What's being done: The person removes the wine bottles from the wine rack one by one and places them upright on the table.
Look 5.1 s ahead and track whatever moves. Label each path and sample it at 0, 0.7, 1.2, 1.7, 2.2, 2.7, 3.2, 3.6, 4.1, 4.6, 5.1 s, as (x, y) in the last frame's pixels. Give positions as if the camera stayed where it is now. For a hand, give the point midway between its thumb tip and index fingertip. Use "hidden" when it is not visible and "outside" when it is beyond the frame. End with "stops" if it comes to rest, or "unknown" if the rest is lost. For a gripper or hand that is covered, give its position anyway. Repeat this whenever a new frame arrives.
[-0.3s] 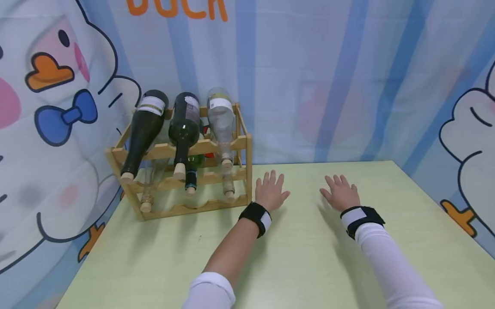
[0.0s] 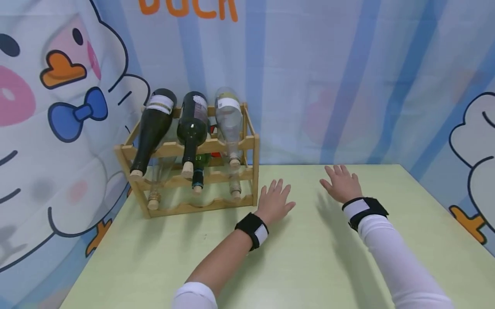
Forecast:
clear corked bottle with white and gold label: (230, 122) (230, 122) (230, 122) (230, 122) (229, 124) (233, 140) (239, 154) (278, 179) (311, 166) (305, 180) (302, 181)
left hand: (288, 191) (245, 189) (130, 134) (142, 147) stops
right hand: (317, 173) (280, 148) (241, 149) (233, 150) (230, 153) (236, 177) (254, 195) (290, 209) (304, 145) stops

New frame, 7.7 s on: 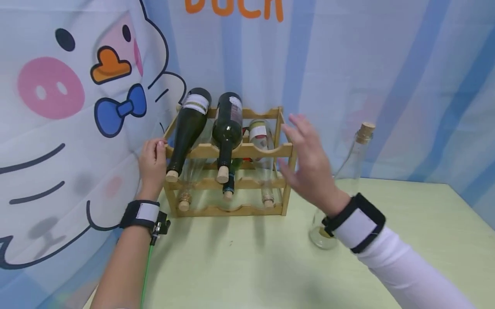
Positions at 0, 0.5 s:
right hand: (283, 140) (223, 156)

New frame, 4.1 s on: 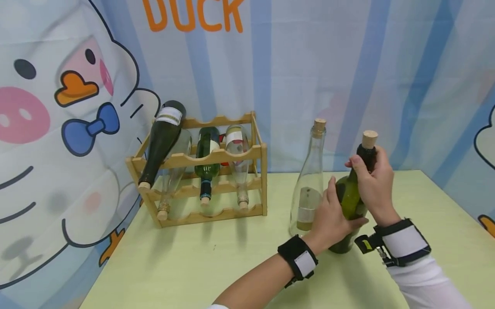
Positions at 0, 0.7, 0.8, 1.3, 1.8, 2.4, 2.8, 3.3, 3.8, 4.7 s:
left hand: (342, 194) (339, 196) (338, 197) (292, 203) (149, 148) (147, 157) stops
right hand: (347, 151) (348, 153) (348, 154) (348, 155) (348, 156) (347, 157) (370, 149) (235, 132) (171, 159) (153, 180)

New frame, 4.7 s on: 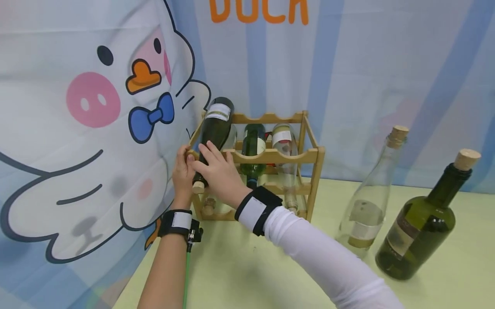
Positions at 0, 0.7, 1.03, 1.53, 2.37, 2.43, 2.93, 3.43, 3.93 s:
dark green tapered wine bottle: (214, 135) (207, 164) (212, 199) (281, 209) (367, 217) (365, 217) (361, 211) (359, 207) (366, 209)
right hand: (202, 174) (198, 209) (200, 253) (268, 222) (362, 164) (361, 164) (356, 161) stops

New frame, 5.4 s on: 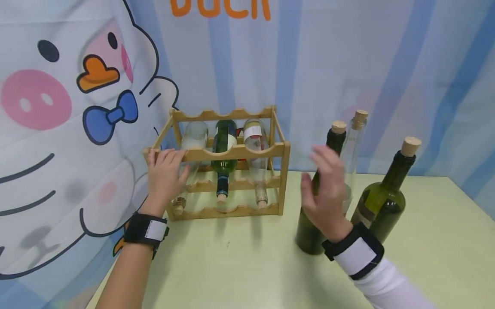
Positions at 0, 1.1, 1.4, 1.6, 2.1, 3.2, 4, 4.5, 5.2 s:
clear corked bottle with red, white and gold label: (258, 160) (256, 163) (260, 172) (260, 179) (264, 195) (355, 222) (349, 216) stops
left hand: (192, 157) (194, 155) (194, 155) (194, 157) (254, 192) (345, 223) (342, 213) (337, 215) (217, 145)

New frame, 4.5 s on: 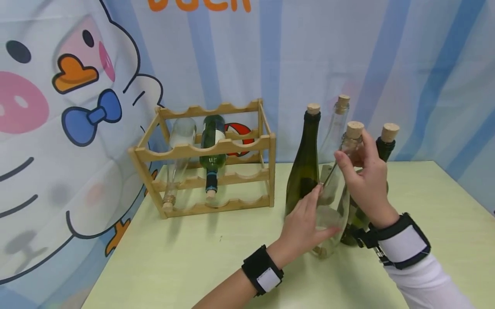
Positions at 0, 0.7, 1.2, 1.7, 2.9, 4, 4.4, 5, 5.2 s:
green wine bottle with blue neck band: (213, 152) (213, 152) (213, 152) (213, 152) (212, 155) (208, 171) (210, 190) (238, 210) (265, 200)
left hand: (323, 203) (202, 141) (186, 149) (184, 151) (182, 152) (181, 154) (196, 172) (242, 199) (265, 198)

